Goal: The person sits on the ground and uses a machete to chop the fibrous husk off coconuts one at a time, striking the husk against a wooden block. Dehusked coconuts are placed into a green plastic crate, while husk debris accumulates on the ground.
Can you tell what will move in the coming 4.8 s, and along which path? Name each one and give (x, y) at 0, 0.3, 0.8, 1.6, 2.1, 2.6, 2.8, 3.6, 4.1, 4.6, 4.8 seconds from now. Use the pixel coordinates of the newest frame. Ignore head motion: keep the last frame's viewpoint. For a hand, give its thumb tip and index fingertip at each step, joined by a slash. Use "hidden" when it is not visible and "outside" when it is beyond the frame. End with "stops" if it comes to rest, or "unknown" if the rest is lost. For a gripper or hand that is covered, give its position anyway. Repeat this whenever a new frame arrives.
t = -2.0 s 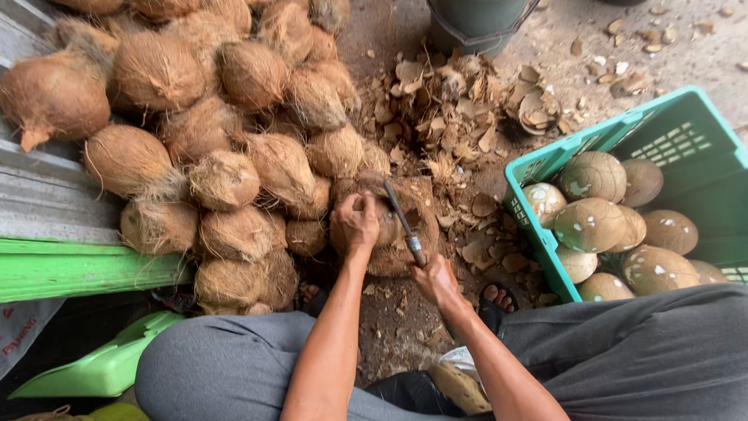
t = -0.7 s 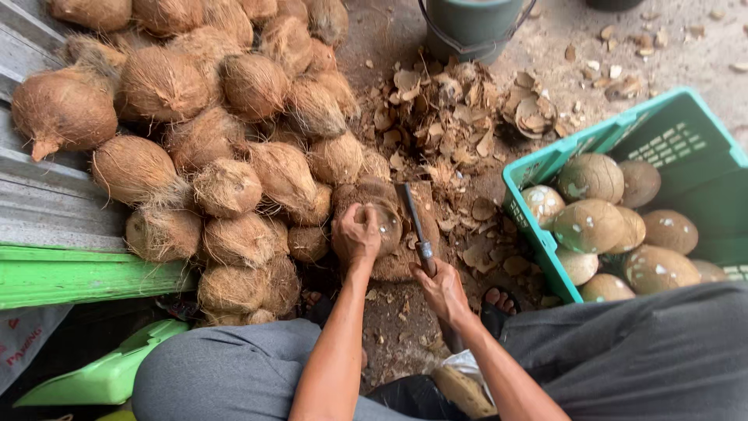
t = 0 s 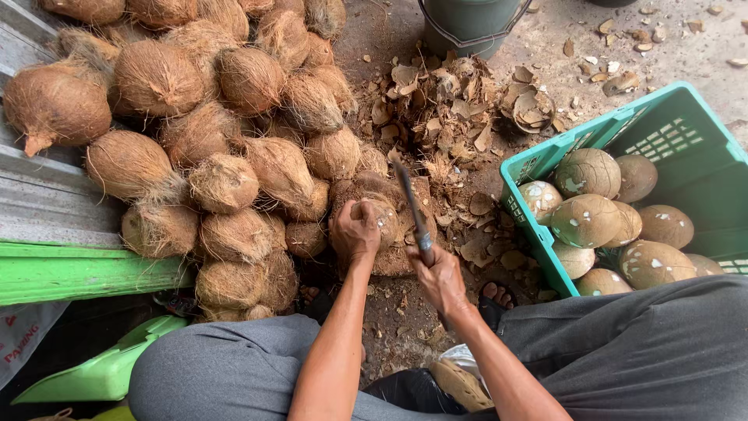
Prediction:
machete: (423, 240) (431, 233) (418, 248) (423, 240) (419, 236) (422, 241) (440, 229) (434, 230) (427, 238) (425, 237) (422, 242)
left hand: (366, 200)/(362, 214) (359, 202)/(360, 215) (362, 201)/(360, 212) (359, 202)/(357, 211) (371, 200)/(345, 202) (368, 198)/(359, 202) (371, 196)/(364, 198) (368, 201)/(365, 206) (354, 200)/(345, 201) (351, 196)/(354, 210) (349, 197)/(351, 211)
right hand: (412, 250)/(425, 268) (420, 254)/(420, 264) (411, 250)/(423, 271) (411, 250)/(421, 271) (412, 258)/(423, 267) (413, 260)/(418, 264) (426, 248)/(434, 264) (418, 245)/(429, 265) (419, 257)/(418, 265) (416, 262)/(420, 272) (409, 258)/(405, 263)

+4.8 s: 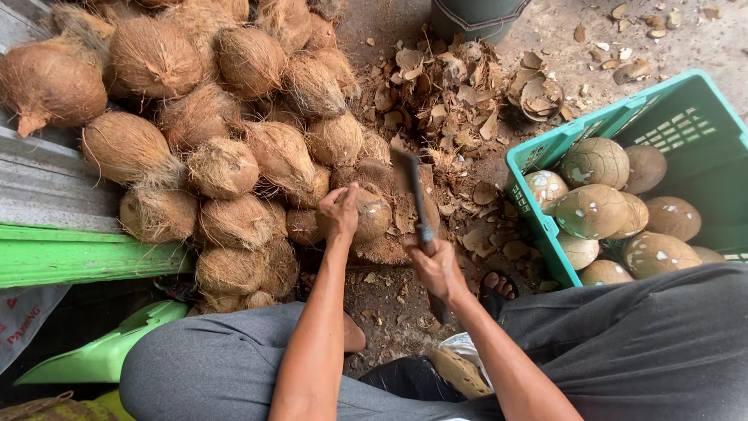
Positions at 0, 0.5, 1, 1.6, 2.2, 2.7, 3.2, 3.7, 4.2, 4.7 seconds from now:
machete: (424, 232) (410, 238) (425, 232) (416, 235) (427, 229) (414, 236) (456, 204) (469, 200) (453, 209) (431, 225)
left hand: (350, 185)/(353, 199) (354, 186)/(358, 198) (354, 187)/(356, 201) (354, 193)/(348, 194) (369, 188)/(366, 198) (342, 189)/(346, 203) (342, 190)/(339, 204) (376, 189)/(363, 191) (358, 179)/(359, 198) (357, 177)/(358, 198)
right hand: (410, 247)/(407, 252) (402, 257)/(407, 269) (412, 241)/(425, 257) (407, 252)/(420, 266) (424, 245)/(428, 259) (411, 258)/(411, 267) (443, 226)/(449, 239) (452, 220)/(463, 233) (432, 229)/(434, 245) (413, 231)/(415, 247)

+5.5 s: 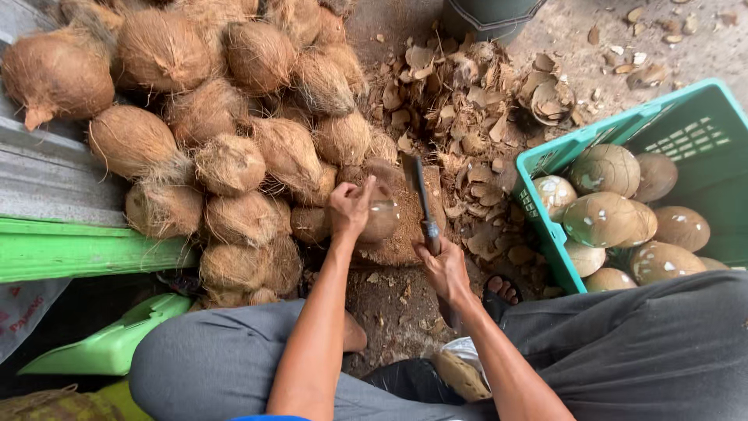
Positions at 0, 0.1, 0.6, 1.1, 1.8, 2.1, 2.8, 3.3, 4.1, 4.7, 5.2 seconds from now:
machete: (429, 228) (421, 233) (429, 223) (446, 224) (431, 227) (434, 231) (425, 227) (415, 235) (418, 225) (428, 236) (426, 226)
left hand: (368, 179)/(362, 197) (354, 185)/(350, 199) (357, 179)/(360, 188) (362, 179)/(365, 193) (368, 180)/(364, 188) (369, 183)/(370, 193) (343, 186)/(351, 200) (353, 180)/(360, 195) (357, 186)/(364, 200) stops
right hand: (418, 244)/(417, 248) (414, 256)/(422, 269) (418, 243)/(427, 257) (423, 231)/(428, 254) (417, 238)/(423, 251) (420, 244)/(422, 252) (418, 251)/(434, 266) (407, 248)/(420, 265) (408, 241)/(422, 260) stops

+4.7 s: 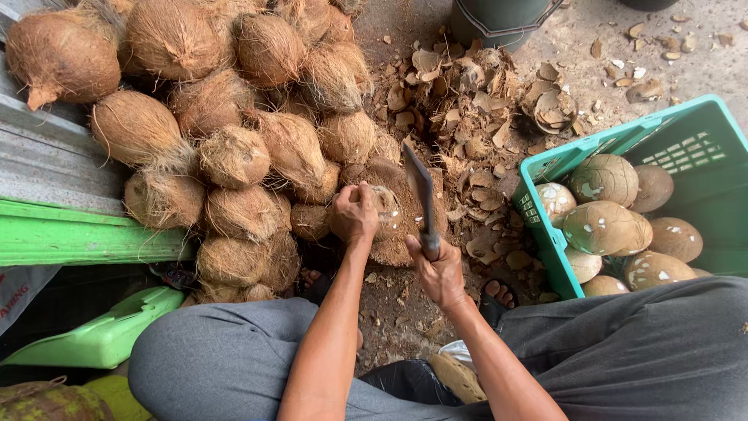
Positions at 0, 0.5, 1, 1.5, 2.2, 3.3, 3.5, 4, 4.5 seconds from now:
machete: (429, 239) (427, 228) (419, 233) (432, 230) (410, 238) (413, 242) (427, 224) (423, 230) (415, 235)
partly shelled brown coconut: (372, 212) (372, 212) (361, 215) (369, 217) (364, 221) stops
left hand: (364, 187)/(362, 200) (363, 186)/(361, 196) (349, 189)/(343, 201) (357, 194)/(348, 192) (358, 203)/(349, 199) (360, 205)/(322, 189) (363, 206)/(343, 197) stops
right hand: (411, 241)/(420, 260) (413, 245)/(421, 260) (416, 263)/(428, 274) (416, 245)/(418, 259) (400, 254)/(414, 266) (401, 261)/(412, 277) (412, 243)/(425, 260) (408, 245)/(422, 262) (406, 250)/(417, 268)

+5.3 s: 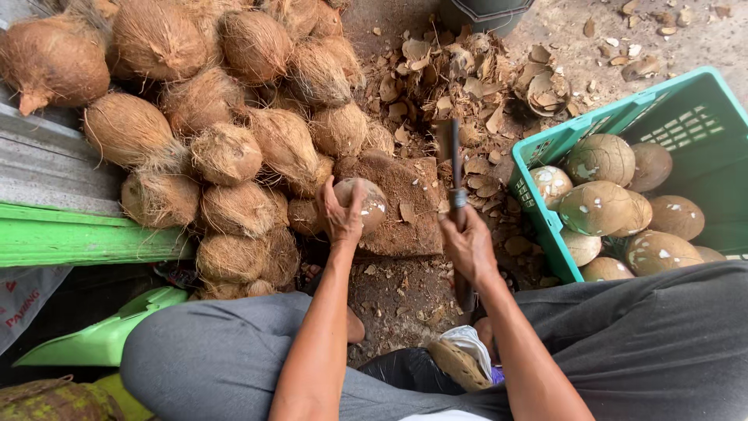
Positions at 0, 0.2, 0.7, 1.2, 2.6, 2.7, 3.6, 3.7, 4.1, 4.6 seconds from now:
machete: (457, 198) (422, 228) (413, 222) (419, 216) (413, 224) (405, 232) (412, 235) (410, 234) (408, 231) (404, 233)
left hand: (360, 186)/(331, 177) (342, 178)/(337, 184) (338, 173)/(349, 183) (344, 178)/(352, 191) (334, 186)/(331, 187) (348, 193)/(343, 198) (347, 194)/(333, 194) (341, 192)/(335, 195) (336, 200)/(331, 206) (341, 198)/(332, 207)
right hand: (443, 220)/(448, 226) (412, 243)/(421, 245) (402, 244)/(412, 256) (403, 234)/(415, 251) (404, 244)/(419, 257) (401, 250)/(408, 262) (411, 256)/(412, 264) (405, 252)/(418, 262) (400, 243)/(406, 259) (398, 259)/(400, 270)

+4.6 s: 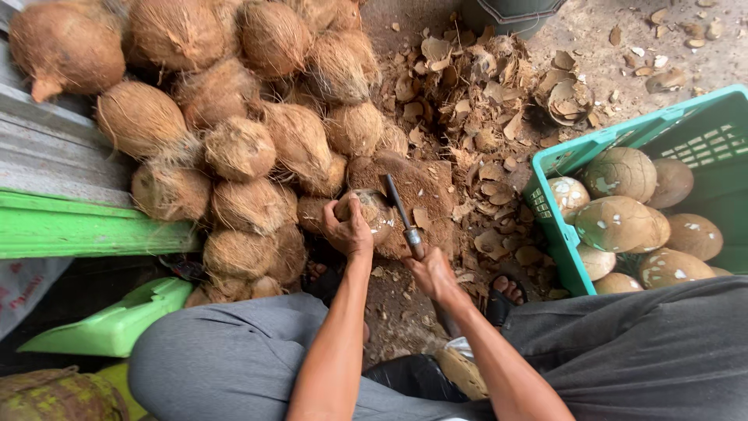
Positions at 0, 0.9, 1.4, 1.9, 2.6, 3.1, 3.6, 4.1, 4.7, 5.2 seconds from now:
machete: (413, 235) (426, 228) (428, 221) (407, 236) (416, 234) (412, 234) (429, 234) (455, 206) (425, 224) (409, 224)
left hand: (351, 197)/(341, 205) (346, 200)/(341, 203) (354, 200)/(332, 196) (351, 198)/(330, 191) (347, 193)/(337, 198) (349, 198)/(341, 209) (348, 187)/(338, 204) (351, 181)/(357, 189) (357, 179)/(363, 191) (357, 181)/(366, 189)
right hand: (405, 261)/(406, 273) (410, 247)/(410, 256) (412, 243)/(416, 253) (398, 260)/(402, 270) (410, 257)/(408, 263) (409, 256)/(414, 269) (439, 249)/(444, 250) (442, 228)/(447, 239) (413, 233)/(413, 245) (398, 238)/(411, 256)

